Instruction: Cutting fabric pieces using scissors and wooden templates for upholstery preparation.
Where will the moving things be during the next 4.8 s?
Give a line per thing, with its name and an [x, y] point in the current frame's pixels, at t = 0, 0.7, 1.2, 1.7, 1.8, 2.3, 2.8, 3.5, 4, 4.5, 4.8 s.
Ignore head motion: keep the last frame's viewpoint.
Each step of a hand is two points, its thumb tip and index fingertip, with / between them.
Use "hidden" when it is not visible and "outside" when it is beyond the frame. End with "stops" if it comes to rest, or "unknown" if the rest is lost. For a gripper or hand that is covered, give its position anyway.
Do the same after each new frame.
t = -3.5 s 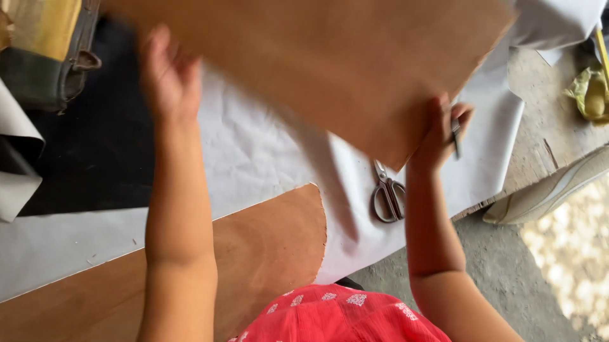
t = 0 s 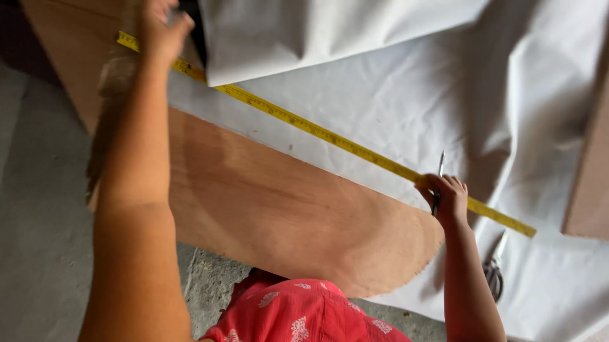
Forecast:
long yellow ruler: [324, 134] [402, 33] [376, 161] [290, 99] [283, 97] [292, 98] [299, 102] [291, 100] [309, 110] [302, 107] [288, 101]
black and silver pen: [439, 182] [473, 117] [501, 220] [451, 150] [459, 164] [452, 178] [452, 173] [415, 95] [189, 32] [272, 87] [440, 171]
large white fabric sheet: [400, 114] [372, 93] [379, 107] [383, 105] stops
left hand: [192, 32]/[176, 13] [250, 21]/outside outside outside [210, 8]/outside [238, 80]/[202, 57] [248, 84]/[208, 64] stops
right hand: [419, 186]/[423, 183] [443, 118]/[459, 109] [476, 223]/[482, 207] [425, 150]/[437, 135] [435, 160]/[446, 146] [436, 173]/[441, 163] [435, 171]/[441, 162] [411, 93]/[406, 89] [175, 26]/[173, 29] [268, 89]/[270, 93] [436, 170]/[430, 161]

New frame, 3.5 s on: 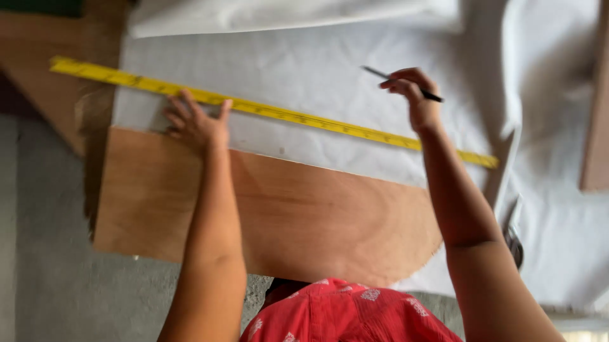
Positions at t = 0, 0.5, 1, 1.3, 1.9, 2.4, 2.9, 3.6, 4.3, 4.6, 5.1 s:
long yellow ruler: [274, 112] [297, 121] [288, 118] [271, 112] [282, 120] [289, 147] [512, 167] outside stops
black and silver pen: [402, 84] [154, 62] [251, 102] [442, 157] [434, 154] [394, 151] [570, 270] [566, 233] [557, 228] stops
left hand: [228, 102]/[180, 91] [224, 104]/[179, 92] [224, 106]/[180, 92] [224, 104]/[181, 90] [213, 149]/[188, 142] [375, 292]/[367, 273] [371, 292]/[371, 265] [363, 281]/[359, 271] [147, 264]/[135, 263] [89, 222]/[87, 217] [92, 204]/[105, 219]
right hand: [397, 84]/[391, 81] [138, 60]/[138, 63] [247, 107]/[250, 110] [437, 157]/[430, 149] [415, 174]/[425, 158] [385, 168]/[396, 156] [544, 258]/[560, 256] [560, 243]/[572, 227] [433, 263]/[439, 255] [433, 257]/[441, 251] [442, 251]/[432, 251]

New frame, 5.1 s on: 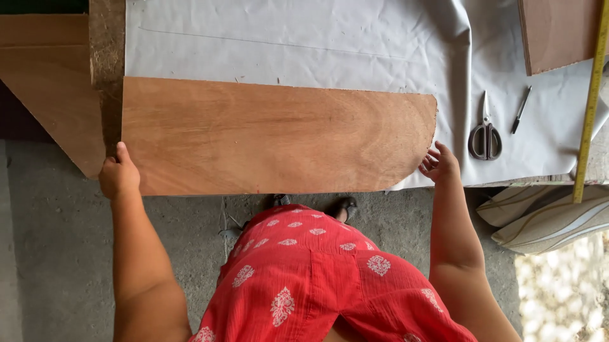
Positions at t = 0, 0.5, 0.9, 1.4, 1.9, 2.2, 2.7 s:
long plywood template with curved end: [276, 138] [271, 181] [297, 238] outside outside outside outside
left hand: [117, 144]/[128, 166] [110, 241]/[123, 259] outside outside outside outside [107, 217]/[108, 211]
right hand: [436, 142]/[428, 150] [435, 142]/[427, 146] [455, 168]/[448, 147] outside outside outside [301, 144]/[298, 139]

